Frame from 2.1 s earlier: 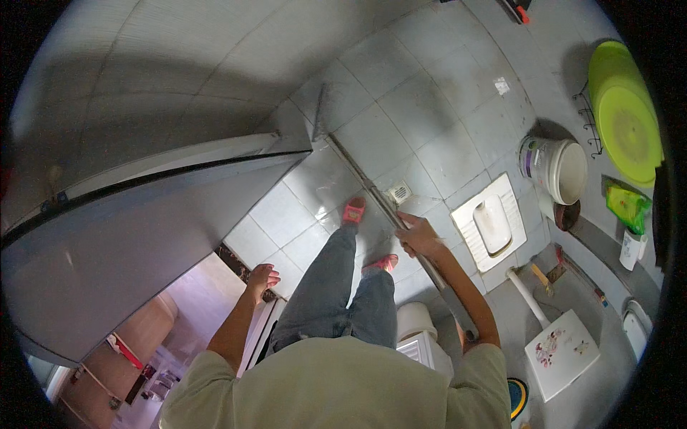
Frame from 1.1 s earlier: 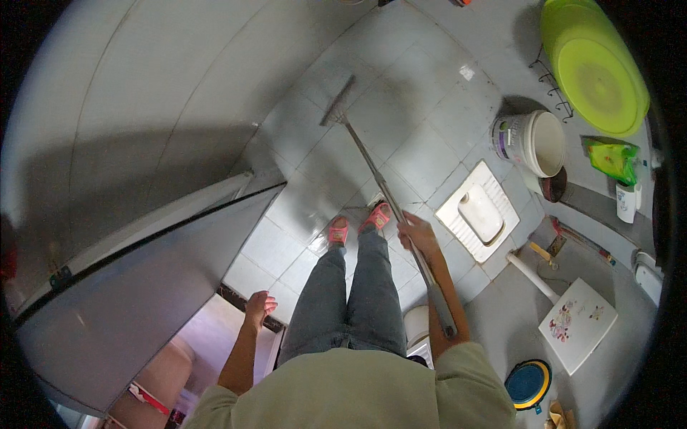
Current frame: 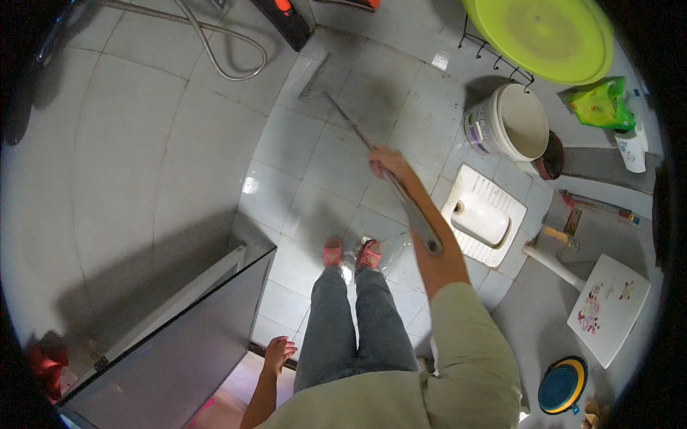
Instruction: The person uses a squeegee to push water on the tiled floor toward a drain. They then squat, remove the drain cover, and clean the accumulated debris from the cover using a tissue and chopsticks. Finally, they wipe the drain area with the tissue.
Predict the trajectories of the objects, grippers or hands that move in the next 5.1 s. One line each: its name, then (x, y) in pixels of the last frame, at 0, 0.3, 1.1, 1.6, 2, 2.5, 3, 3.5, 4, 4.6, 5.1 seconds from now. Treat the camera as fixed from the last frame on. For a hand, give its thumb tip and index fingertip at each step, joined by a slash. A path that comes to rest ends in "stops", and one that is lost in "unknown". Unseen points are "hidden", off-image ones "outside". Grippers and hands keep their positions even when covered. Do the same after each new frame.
long-handled grey floor squeegee: (367, 146) (365, 125) (343, 71) (342, 64) (347, 75) (406, 139) (439, 124) (431, 148) (456, 250) (394, 250) (481, 299)
left hand: (283, 340)/(285, 340) (276, 326)/(279, 326) (243, 282)/(247, 284) (242, 271)/(245, 274) (239, 269)/(242, 271) (238, 257)/(242, 260) (242, 253)/(246, 255) (245, 242)/(248, 244) (263, 258)/(266, 261) (280, 287)/(281, 287) (308, 303)/(307, 302)
right hand: (367, 157)/(371, 163) (379, 151)/(378, 145) (354, 90)/(358, 92) (353, 83)/(356, 83) (355, 88)/(357, 92) (411, 170)/(416, 167) (436, 146)/(436, 146) (427, 169)/(429, 165) (450, 286)/(454, 274) (398, 276)/(394, 268) (486, 332)/(483, 315)

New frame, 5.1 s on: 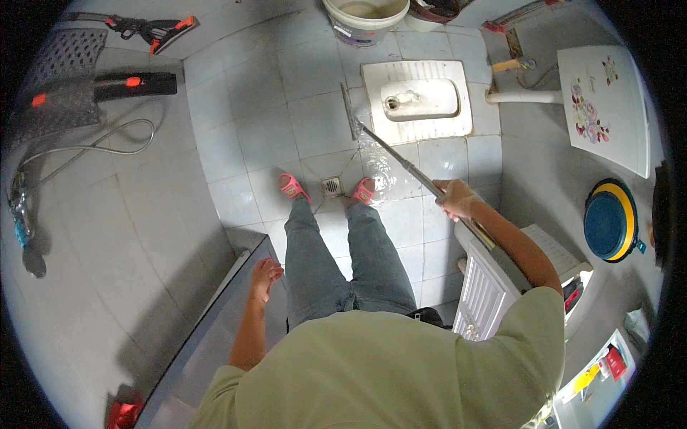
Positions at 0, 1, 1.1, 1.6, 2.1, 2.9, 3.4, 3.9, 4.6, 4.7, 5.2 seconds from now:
long-handled grey floor squeegee: (413, 171) (444, 228) (448, 251) (411, 272) (401, 151) (365, 184) (416, 136) (433, 170) (439, 155) (439, 153) (480, 113)
left hand: (269, 260)/(273, 260) (400, 262)/(402, 264) (435, 295)/(425, 303) (402, 293)/(397, 298) (347, 103)/(347, 117) (351, 141)/(349, 151) (351, 89)/(350, 99) (411, 147)/(411, 155) (422, 186)/(420, 201) (421, 189)/(415, 198) (418, 189)/(417, 181)
right hand: (443, 201)/(432, 185) (449, 272)/(453, 255) (444, 290)/(446, 278) (388, 267)/(386, 273) (357, 120)/(351, 124) (332, 161)/(328, 160) (367, 113)/(353, 117) (384, 169)/(390, 165) (399, 178)/(404, 172) (398, 176)/(403, 171) (484, 129)/(479, 136)

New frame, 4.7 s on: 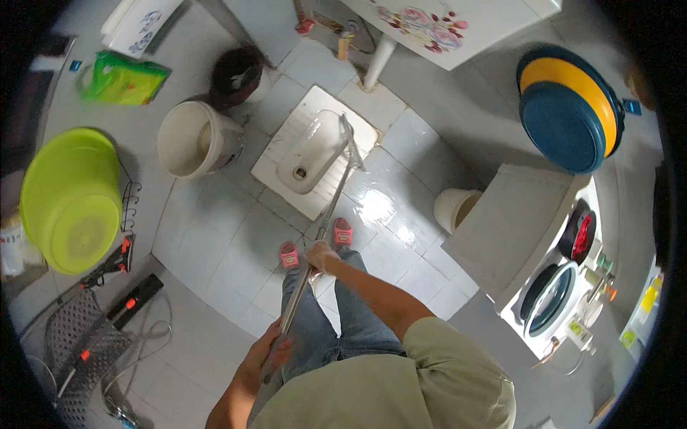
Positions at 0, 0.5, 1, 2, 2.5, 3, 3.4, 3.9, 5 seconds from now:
long-handled grey floor squeegee: (322, 231) (332, 153) (328, 231) (182, 270) (174, 256) (179, 251) (177, 265) (205, 287) (244, 251)
left hand: (282, 318)/(295, 316) (292, 307)/(295, 295) (265, 337)/(270, 332) (238, 372)/(242, 369) (209, 353)/(215, 350) (178, 336)/(182, 334) (169, 328)/(174, 327) (176, 328)/(181, 327) (194, 190)/(206, 194)
right hand: (318, 262)/(321, 254) (346, 166)/(351, 174) (356, 254)/(349, 236) (187, 277)/(190, 271) (185, 266)/(187, 263) (183, 269)/(189, 257) (181, 283)/(188, 272) (208, 301)/(211, 292) (248, 291)/(255, 287)

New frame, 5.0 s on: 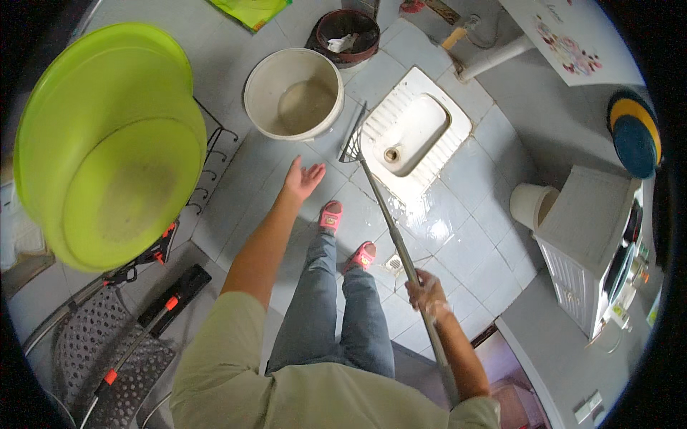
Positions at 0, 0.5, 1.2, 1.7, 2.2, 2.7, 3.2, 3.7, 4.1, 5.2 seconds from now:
long-handled grey floor squeegee: (395, 235) (404, 234) (370, 210) (319, 205) (325, 186) (338, 191) (443, 140) (400, 178) (395, 195) (403, 265)
large white plastic bucket with purple label: (294, 95) (293, 97) (271, 183) (246, 240) (245, 223) (260, 197) (272, 198) (269, 190) (260, 184) (266, 187)
left hand: (297, 159)/(307, 167) (302, 136)/(305, 135) (256, 222)/(259, 221) (239, 274)/(247, 277) (236, 262)/(244, 262) (248, 237)/(253, 236) (253, 236)/(256, 235) (253, 230)/(257, 227) (248, 223)/(255, 221) (244, 220)/(251, 220)
right hand: (407, 283)/(408, 277) (410, 291)/(416, 278) (387, 262)/(392, 239) (338, 248)/(341, 233) (335, 224)/(339, 212) (346, 229)/(350, 221) (447, 179)/(449, 163) (398, 218)/(407, 205) (403, 249)/(409, 224) (413, 315)/(418, 297)

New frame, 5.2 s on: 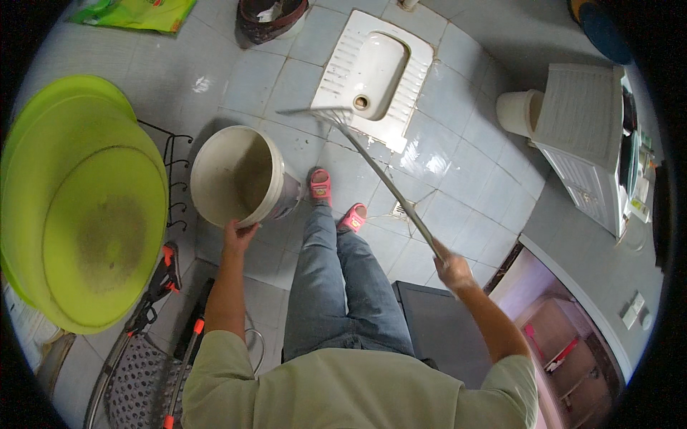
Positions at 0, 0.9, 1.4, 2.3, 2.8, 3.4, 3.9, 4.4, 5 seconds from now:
long-handled grey floor squeegee: (408, 208) (443, 232) (435, 235) (435, 231) (441, 247) (357, 275) (361, 260) (398, 297) (400, 274)
large white plastic bucket with purple label: (244, 177) (244, 177) (248, 162) (247, 70) stops
left hand: (234, 218)/(242, 215) (237, 217)/(245, 216) (241, 197)/(246, 197) (252, 106)/(256, 103) (248, 183)/(252, 182) (302, 328)/(300, 322) (302, 341)/(302, 334) (294, 342)/(292, 333) (305, 345)/(304, 337)
right hand: (435, 257)/(435, 237) (473, 273)/(472, 257) (464, 281)/(464, 265) (459, 290)/(464, 275) (471, 307)/(471, 289) (383, 297)/(383, 298) (382, 279)/(378, 279) (416, 321)/(413, 318) (414, 300)/(413, 301)

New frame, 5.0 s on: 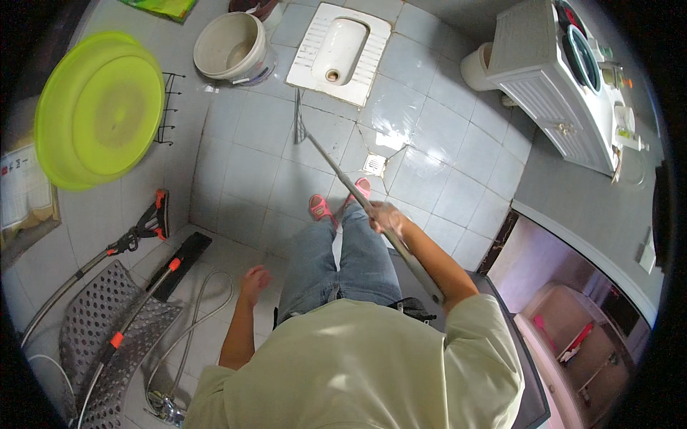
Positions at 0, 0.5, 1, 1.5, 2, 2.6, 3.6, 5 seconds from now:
long-handled grey floor squeegee: (347, 181) (376, 210) (349, 238) (399, 234) (413, 217) (402, 248) (423, 244) (466, 160)
left hand: (261, 270)/(263, 265) (244, 248)/(244, 241) (232, 237)/(234, 232) (245, 242)/(245, 236) (256, 242)/(257, 237) (250, 241)/(251, 236) (240, 237)/(241, 230) (421, 256)/(419, 253)
right hand: (366, 211)/(366, 216) (385, 238)/(379, 241) (356, 271)/(357, 271) (405, 268)/(406, 260) (415, 253)/(420, 238) (394, 287)/(403, 274) (421, 282)/(430, 266) (504, 170)/(502, 164)

